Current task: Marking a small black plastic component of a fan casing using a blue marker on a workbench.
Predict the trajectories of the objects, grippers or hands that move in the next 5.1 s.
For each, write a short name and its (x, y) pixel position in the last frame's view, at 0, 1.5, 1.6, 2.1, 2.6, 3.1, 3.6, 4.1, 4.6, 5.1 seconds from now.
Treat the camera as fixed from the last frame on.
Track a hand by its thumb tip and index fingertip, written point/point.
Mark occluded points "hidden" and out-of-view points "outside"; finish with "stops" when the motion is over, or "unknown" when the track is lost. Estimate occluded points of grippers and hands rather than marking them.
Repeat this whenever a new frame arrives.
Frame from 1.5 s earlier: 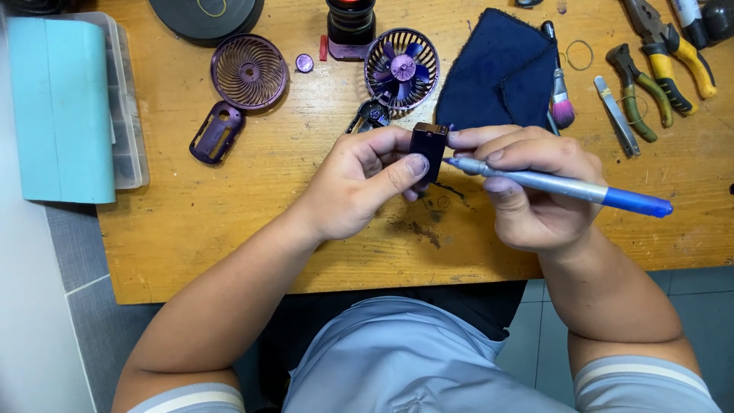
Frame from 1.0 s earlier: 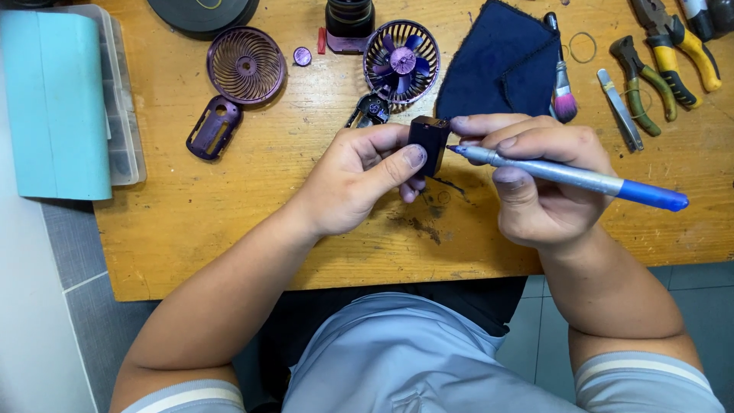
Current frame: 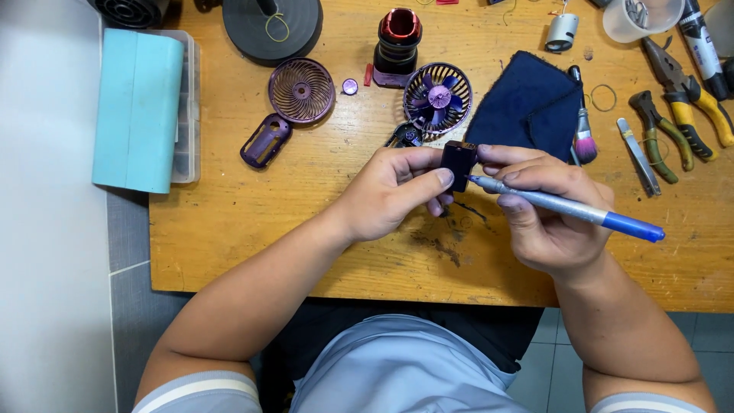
blue and silver marker: (565, 206) (570, 210) (577, 203) (574, 206) (586, 200) (582, 202) (576, 210) (584, 208) (589, 197) (591, 200)
left hand: (450, 177)/(467, 176) (449, 177)/(460, 185) (448, 177)/(460, 186) (446, 178)/(459, 187) (447, 180)/(457, 191) (451, 186)/(466, 183) (448, 181)/(457, 191) (446, 179)/(463, 186) stops
right hand: (504, 194)/(509, 180) (508, 202)/(506, 190) (510, 198)/(511, 184) (506, 204)/(503, 192) (519, 192)/(520, 180) (516, 186)/(522, 171) (507, 195)/(507, 186) (513, 198)/(515, 187) (526, 181)/(532, 167) (522, 183)/(528, 172)

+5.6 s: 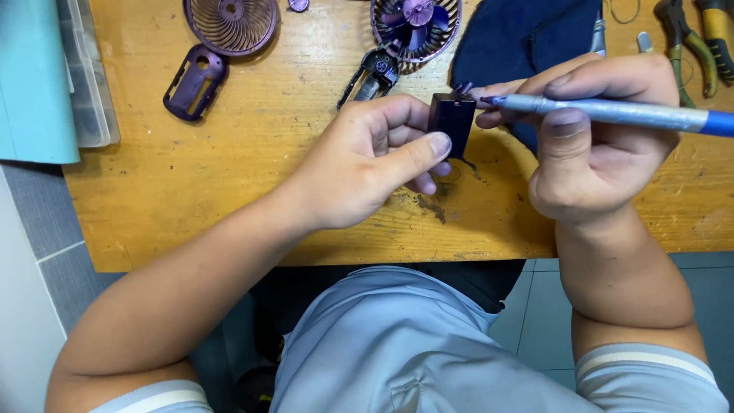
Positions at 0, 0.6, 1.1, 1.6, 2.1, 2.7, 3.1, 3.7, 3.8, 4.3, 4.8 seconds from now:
small black rectangular plastic casing part: (452, 124) (426, 134) (425, 132) (424, 131) (423, 125) (425, 132) stops
blue and silver marker: (617, 112) (578, 156) (574, 160) (575, 161) (563, 165) (575, 162) (566, 157) (555, 151) (551, 155) (557, 157) (549, 166)
left hand: (441, 145)/(446, 140) (419, 160)/(418, 150) (417, 161)/(418, 146) (418, 162)/(419, 144) (419, 159)/(417, 141) (418, 162)/(420, 147) (418, 160)/(419, 148) (419, 155)/(422, 143) (418, 155)/(425, 141) (416, 157)/(425, 141) (411, 160)/(423, 143)
right hand: (550, 115)/(558, 90) (502, 148)/(504, 126) (500, 156)/(504, 133) (501, 157)/(506, 131) (491, 159)/(497, 132) (498, 156)/(501, 130) (488, 152)/(491, 130) (479, 145)/(480, 128) (475, 148)/(478, 132) (483, 148)/(485, 128) (476, 161)/(477, 142)

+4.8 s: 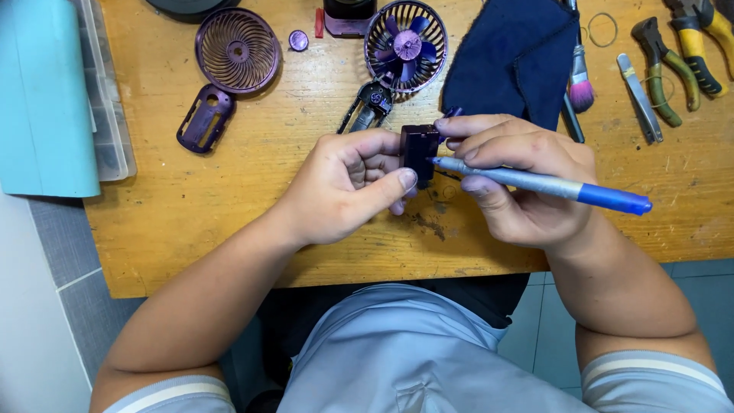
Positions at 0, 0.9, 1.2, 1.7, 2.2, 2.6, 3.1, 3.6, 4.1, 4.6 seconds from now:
blue and silver marker: (539, 184) (541, 187) (540, 190) (553, 178) (565, 174) (556, 182) (546, 185) (547, 184) (551, 183) (552, 180)
right hand: (471, 180)/(471, 162) (468, 187)/(469, 172) (468, 189)/(470, 177) (480, 178)/(479, 161) (486, 173)/(487, 156) (483, 179)/(484, 162) (474, 186)/(472, 168) stops

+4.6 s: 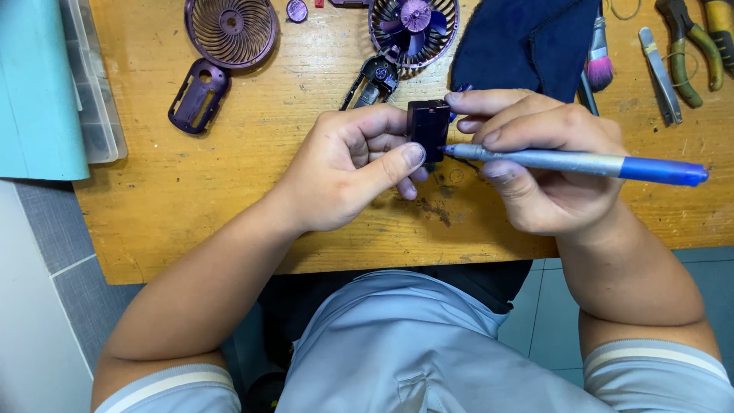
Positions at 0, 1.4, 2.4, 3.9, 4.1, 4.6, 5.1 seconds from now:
blue and silver marker: (573, 162) (574, 156) (558, 170) (571, 155) (564, 162) (562, 162) (559, 154)
right hand: (487, 171)/(485, 151) (494, 149)/(501, 126) (475, 168)/(479, 155) (489, 145)/(495, 128) (490, 153)/(493, 134) (487, 156)/(491, 138) (483, 148)/(487, 132)

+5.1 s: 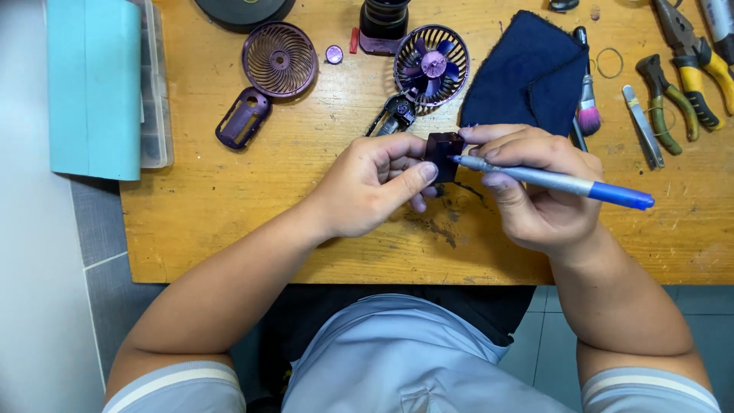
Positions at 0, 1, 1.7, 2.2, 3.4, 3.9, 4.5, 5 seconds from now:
left hand: (432, 174)/(442, 169) (433, 177)/(441, 171) (435, 177)/(446, 158) (437, 173)/(445, 159) (422, 160)/(442, 161) (427, 166)/(439, 172) stops

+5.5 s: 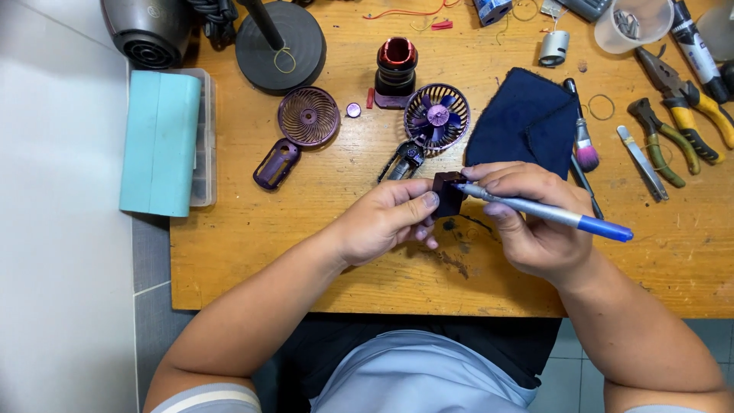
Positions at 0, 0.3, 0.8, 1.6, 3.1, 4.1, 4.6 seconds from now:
left hand: (434, 202)/(458, 192) (435, 202)/(459, 194) (438, 203)/(460, 201) (433, 201)/(458, 196) (435, 204)/(452, 208) (433, 201)/(456, 202) (432, 200)/(455, 199)

